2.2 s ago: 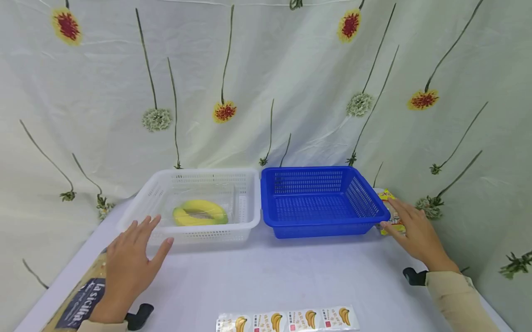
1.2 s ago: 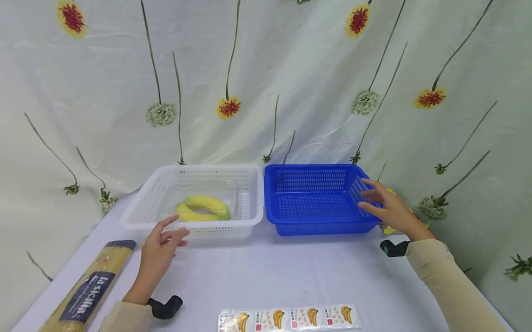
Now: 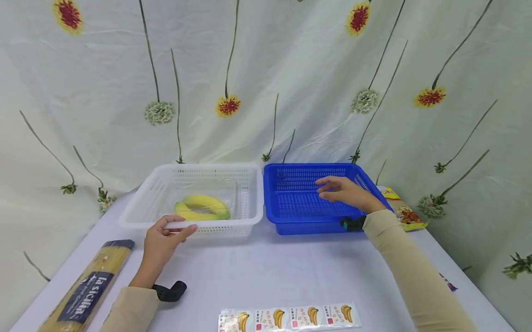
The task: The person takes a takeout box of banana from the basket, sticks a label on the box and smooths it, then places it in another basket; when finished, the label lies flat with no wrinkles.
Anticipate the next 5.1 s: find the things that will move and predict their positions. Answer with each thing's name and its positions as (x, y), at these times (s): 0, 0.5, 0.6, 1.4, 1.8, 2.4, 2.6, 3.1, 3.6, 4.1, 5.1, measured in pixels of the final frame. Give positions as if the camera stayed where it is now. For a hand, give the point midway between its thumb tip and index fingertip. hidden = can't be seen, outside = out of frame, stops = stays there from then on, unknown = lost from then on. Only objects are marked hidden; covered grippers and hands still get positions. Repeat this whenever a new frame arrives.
clear plastic takeout box of bananas: (202, 200) (202, 200) (202, 200) (202, 200) (202, 200) (202, 200) (202, 200) (202, 200) (202, 200) (202, 200) (204, 189)
right hand: (307, 190) (287, 188) (284, 187) (259, 189) (246, 187) (227, 186) (223, 185) (220, 188) (218, 193) (218, 192) (223, 174)

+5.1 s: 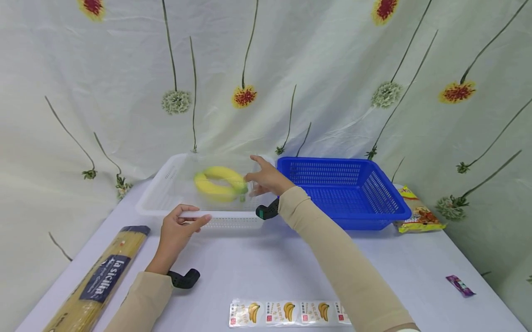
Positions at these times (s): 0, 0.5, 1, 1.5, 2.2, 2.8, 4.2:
clear plastic takeout box of bananas: (219, 181) (227, 173) (246, 172) (274, 179) (295, 197) (303, 220) (308, 257)
right hand: (238, 166) (248, 159) (274, 158) (303, 167) (326, 185) (340, 205) (343, 243)

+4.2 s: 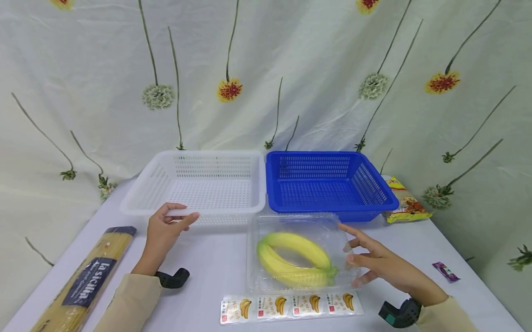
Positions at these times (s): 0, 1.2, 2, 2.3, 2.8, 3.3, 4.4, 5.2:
white banana label sticker: (239, 309) (239, 309) (239, 309) (239, 309) (233, 308) hidden (242, 306) (264, 275)
left hand: (182, 210) (207, 250) (216, 296) (215, 298) (219, 296) (220, 296) (215, 295) (235, 236)
right hand: (332, 237) (320, 235) (251, 317) (234, 322) (221, 320) (228, 314) (251, 301) (259, 269)

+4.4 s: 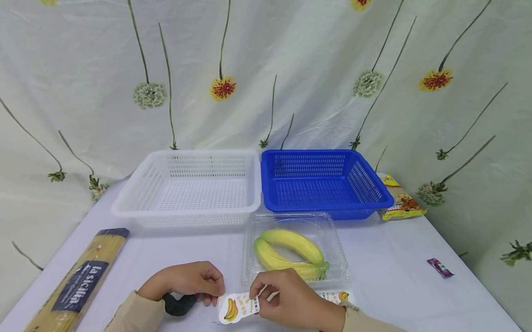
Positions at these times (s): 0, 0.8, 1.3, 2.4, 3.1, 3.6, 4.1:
white banana label sticker: (238, 307) (260, 275) (282, 246) (298, 237) stops
left hand: (210, 296) (231, 236) (244, 230) stops
right hand: (246, 302) (255, 270) (272, 249) (291, 234) (291, 235) (292, 236) (315, 214)

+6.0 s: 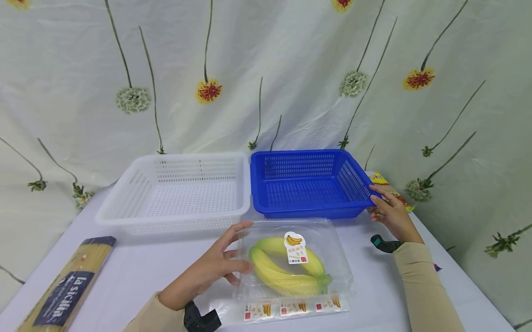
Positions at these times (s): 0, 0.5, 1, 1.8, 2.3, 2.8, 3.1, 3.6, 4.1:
clear plastic takeout box of bananas: (291, 260) (301, 242) (304, 197) (303, 175) (307, 180) (310, 182) stops
white banana label sticker: (295, 247) (304, 227) (305, 185) (303, 161) (310, 170) (313, 175) stops
left hand: (242, 242) (247, 221) (249, 180) (257, 159) (266, 165) (272, 167) (272, 168) (275, 171) (273, 175)

